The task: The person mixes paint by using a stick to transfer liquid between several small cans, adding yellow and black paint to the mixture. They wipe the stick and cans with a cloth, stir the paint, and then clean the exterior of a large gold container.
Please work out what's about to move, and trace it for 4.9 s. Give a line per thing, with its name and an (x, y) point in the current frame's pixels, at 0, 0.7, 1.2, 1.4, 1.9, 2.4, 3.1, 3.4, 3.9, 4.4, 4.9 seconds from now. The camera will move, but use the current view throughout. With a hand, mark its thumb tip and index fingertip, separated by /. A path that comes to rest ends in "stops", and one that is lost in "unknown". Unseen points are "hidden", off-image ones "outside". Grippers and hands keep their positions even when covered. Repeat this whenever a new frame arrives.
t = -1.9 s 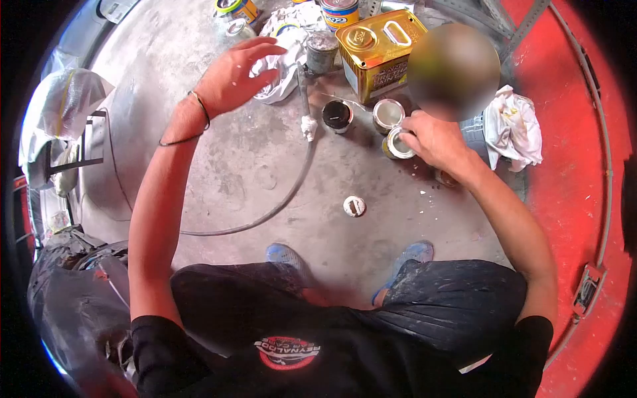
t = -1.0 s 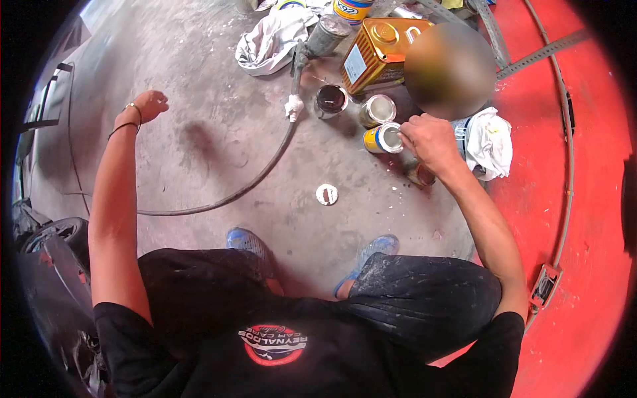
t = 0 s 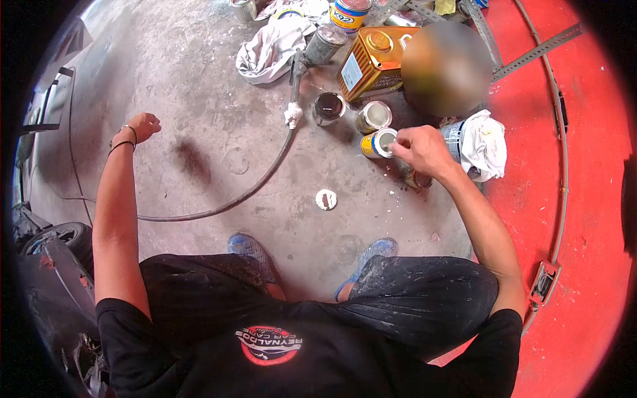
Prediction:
metal paint stirring stick: (389, 144) (393, 141) (416, 149) (409, 156) (403, 162) (412, 162) (412, 166) (411, 159) (417, 164) (411, 161) (405, 159)
left hand: (157, 130)/(158, 124) (157, 125)/(156, 121) (169, 123)/(167, 127) (271, 144)/(276, 135) (380, 199)/(389, 157) (381, 186)/(402, 147) (374, 176)/(389, 136) (381, 184)/(407, 148) (375, 178)/(398, 144) (374, 176)/(383, 141) (373, 180)/(377, 138)
right hand: (395, 144)/(404, 145) (397, 143)/(406, 141) (445, 155)/(443, 160) (433, 170)/(430, 176) (415, 177)/(410, 184) (426, 178)/(420, 183) (428, 182)/(421, 187) (428, 175)/(420, 182) (436, 181)/(429, 187) (429, 181)/(423, 186) (427, 176)/(428, 175)

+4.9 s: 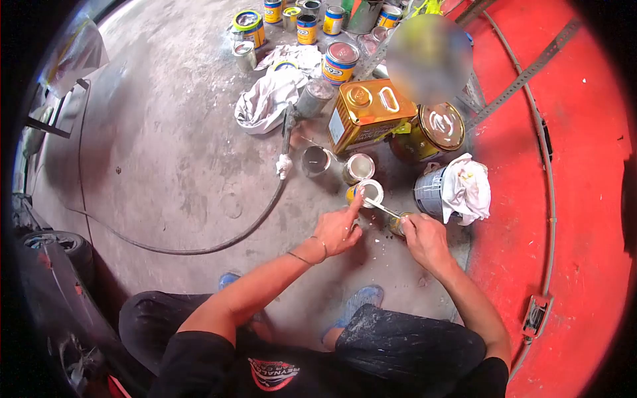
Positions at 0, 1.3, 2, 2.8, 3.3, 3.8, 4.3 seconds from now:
metal paint stirring stick: (384, 209) (387, 210) (388, 208) hidden hidden (369, 185) (371, 190)
left hand: (355, 229)/(359, 189) (348, 222)/(373, 192) (357, 236)/(369, 195) (381, 282)/(389, 249) (378, 221)/(363, 187) (252, 158)/(293, 185) (284, 260)/(288, 239)
right hand: (404, 224)/(407, 223) (402, 221)/(394, 231) (402, 214)/(395, 223) (379, 190)/(383, 185) (374, 201)/(380, 197) (374, 189)/(379, 186) (375, 193)/(383, 191)

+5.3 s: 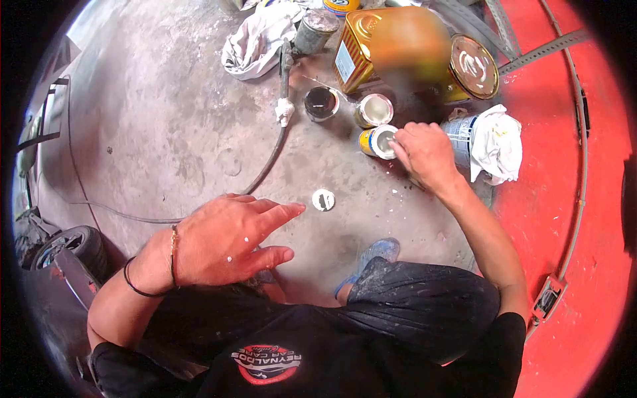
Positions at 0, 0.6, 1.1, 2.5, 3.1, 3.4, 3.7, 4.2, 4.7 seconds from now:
metal paint stirring stick: (392, 140) (409, 139) (422, 140) (419, 143) stops
small jar lid with yellow underside: hidden (430, 178) (430, 178) (432, 171) (429, 176) (429, 205) (414, 198) (398, 199) (389, 196)
left hand: (284, 256)/(297, 208) (286, 258)/(298, 213) (305, 257)/(317, 216) (432, 191)/(440, 178) (433, 195)/(445, 184) (424, 205)/(428, 191) (403, 195)/(403, 182) (388, 194)/(390, 182) (391, 201)/(404, 177)
right hand: (394, 147)/(401, 143) (425, 134)/(425, 138) (455, 136)/(449, 141) (440, 141)/(439, 144) (446, 138)/(443, 144) (444, 138)/(442, 143) (439, 138)/(439, 145) stops

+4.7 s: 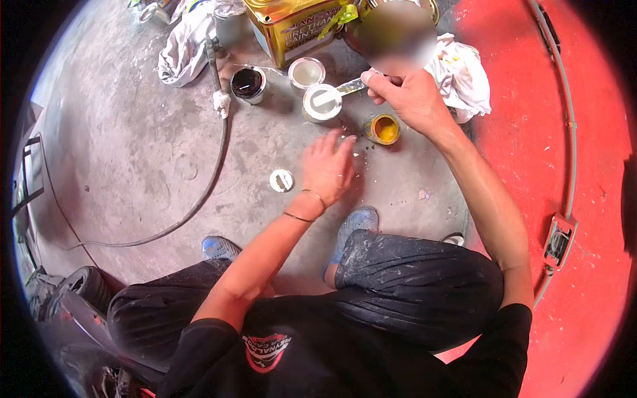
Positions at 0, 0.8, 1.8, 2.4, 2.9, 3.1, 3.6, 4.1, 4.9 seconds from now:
metal paint stirring stick: (344, 90) (347, 89) (362, 107) (351, 102) (342, 98) (338, 96) (328, 89) (328, 97) (331, 95)
small jar lid with yellow underside: (347, 161) (334, 160) stops
left hand: (347, 164)/(353, 134) (386, 162)/(386, 133) (344, 154)/(320, 109) (214, 247)/(215, 213) (223, 242)/(211, 201) (221, 240)/(212, 197) (211, 235)/(220, 189) (224, 238)/(235, 191) (344, 174)/(363, 154)
right hand: (366, 77)/(373, 86) (367, 78)/(371, 86) (386, 103)/(386, 111) (321, 98)/(327, 93) (340, 90)/(340, 84) (342, 99)/(343, 94) (327, 96)/(329, 85) (328, 99)/(328, 91) (342, 94)/(348, 91)

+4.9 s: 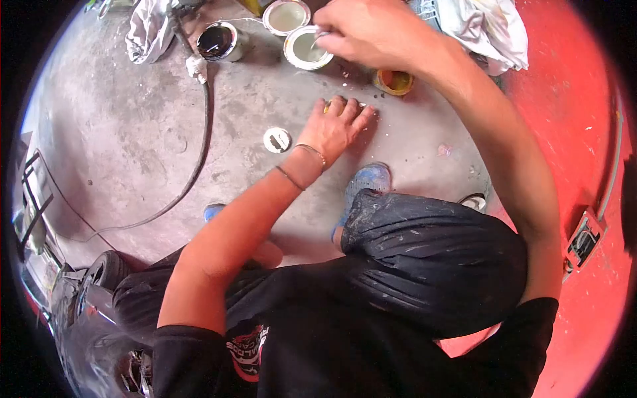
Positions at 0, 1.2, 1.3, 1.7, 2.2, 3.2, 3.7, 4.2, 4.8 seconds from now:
metal paint stirring stick: (317, 39) (322, 45) (322, 45) (322, 45) (322, 45) (320, 45) (318, 42) (315, 45) (348, 31)
small jar lid with yellow underside: (336, 107) (399, 73) stops
white cloth rag: (488, 28) (486, 12) (514, 17) hidden (533, 85) (504, 18) stops
round can lid with black underside: (216, 41) (216, 41) (216, 41) (216, 41) hidden hidden (204, 46) (217, 41) (217, 41)
left hand: (347, 130)/(370, 106) (403, 110)/(410, 69) (424, 108)/(414, 58) unknown
right hand: (327, 37)/(337, 32) (491, 12)/outside (529, 18)/(524, 7) unknown

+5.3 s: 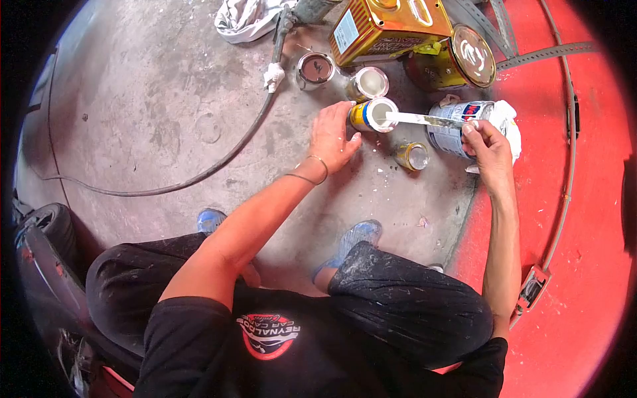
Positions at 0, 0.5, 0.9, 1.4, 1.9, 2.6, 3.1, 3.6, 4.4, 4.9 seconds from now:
metal paint stirring stick: (428, 119) (398, 109) (391, 118) (415, 115) (426, 126) (439, 99) (480, 101) (508, 103) (429, 78) (489, 95)
small open metal can of whitish paint: (368, 85) (368, 85) (373, 81) (393, 79) (364, 93) (409, 87) (413, 79) (423, 75) (381, 70) (411, 73)
left hand: (356, 135)/(351, 103) (352, 105)/(345, 69) (363, 96)/(372, 58) (403, 108)/(389, 44) (352, 113)/(369, 67) (395, 106)/(423, 71) (401, 101)/(414, 55) (409, 98)/(426, 46) (369, 94)/(388, 47) (401, 96)/(409, 47)
right hand: (467, 126)/(463, 130) (412, 116)/(419, 111) (395, 119)/(403, 115) (429, 120)/(434, 119) (463, 136)/(457, 145) (459, 105)/(456, 116) (528, 134)/(516, 140) (551, 145)/(542, 141) (469, 86)/(461, 90) (537, 125)/(528, 125)

